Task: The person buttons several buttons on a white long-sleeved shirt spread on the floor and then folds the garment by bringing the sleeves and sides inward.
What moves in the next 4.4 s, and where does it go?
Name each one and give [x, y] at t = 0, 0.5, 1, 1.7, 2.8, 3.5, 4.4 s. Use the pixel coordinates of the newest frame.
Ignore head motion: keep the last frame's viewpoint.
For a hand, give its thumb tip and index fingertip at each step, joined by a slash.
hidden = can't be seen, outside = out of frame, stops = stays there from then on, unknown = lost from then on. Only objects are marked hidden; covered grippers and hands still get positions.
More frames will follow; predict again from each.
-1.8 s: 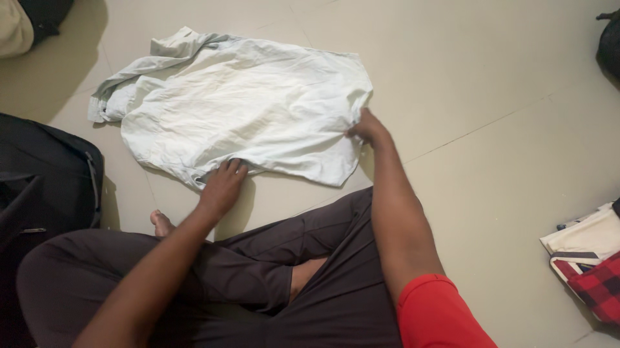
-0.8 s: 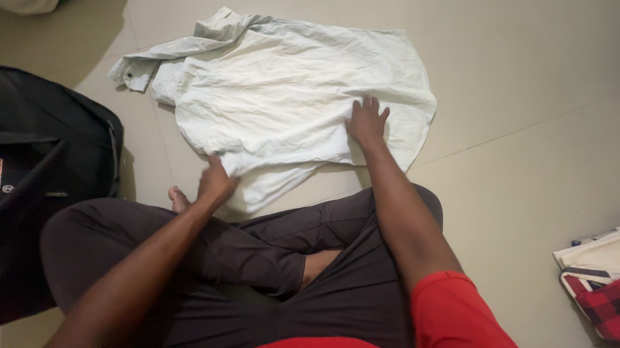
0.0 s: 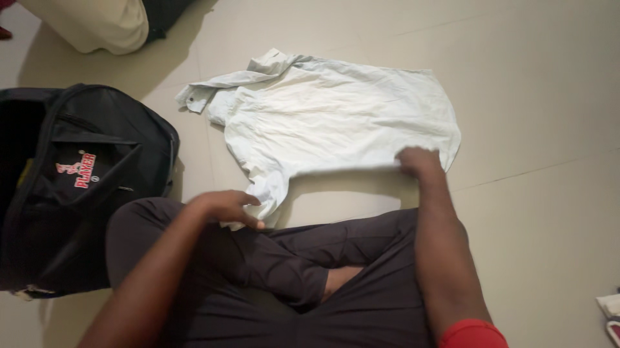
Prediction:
white long-sleeved shirt: [331, 116] [336, 126] [338, 149] [343, 135] [322, 122] [322, 104] [358, 138]
left hand: [254, 225]/[255, 203] [255, 153]/[248, 157] [248, 159]/[230, 153] [245, 34]/[241, 29] [277, 93]/[266, 74] [292, 140]/[281, 118] [247, 170]/[237, 169]
right hand: [404, 166]/[395, 163] [371, 183]/[382, 160] [381, 198]/[390, 184] [374, 146]/[383, 144] [408, 84]/[421, 63] [358, 138]/[359, 115] [471, 197]/[486, 173]

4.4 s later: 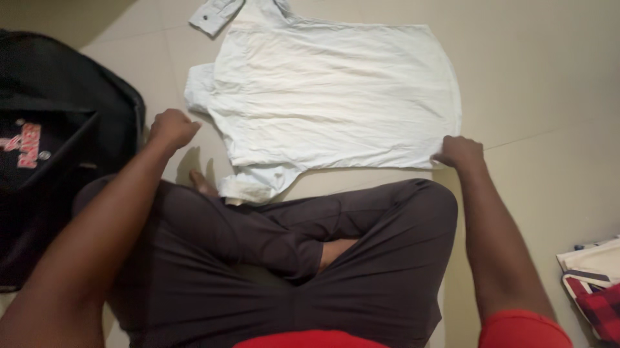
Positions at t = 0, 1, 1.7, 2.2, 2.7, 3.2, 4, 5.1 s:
white long-sleeved shirt: [325, 97] [304, 86] [303, 94] [305, 88] [309, 91] [314, 90] [321, 66] [307, 63]
left hand: [202, 128]/[189, 127] [209, 137]/[224, 125] [223, 149]/[243, 133] [231, 138]/[239, 133] [216, 152]/[241, 142] [233, 149]/[241, 142] [231, 95]/[237, 96] [229, 92]/[237, 87]
right hand: [426, 160]/[441, 138] [404, 131]/[401, 129] [283, 198]/[269, 160] [321, 117]/[311, 114] [318, 166]/[319, 158] [367, 135]/[365, 126] [435, 107]/[437, 102] [271, 181]/[250, 172]

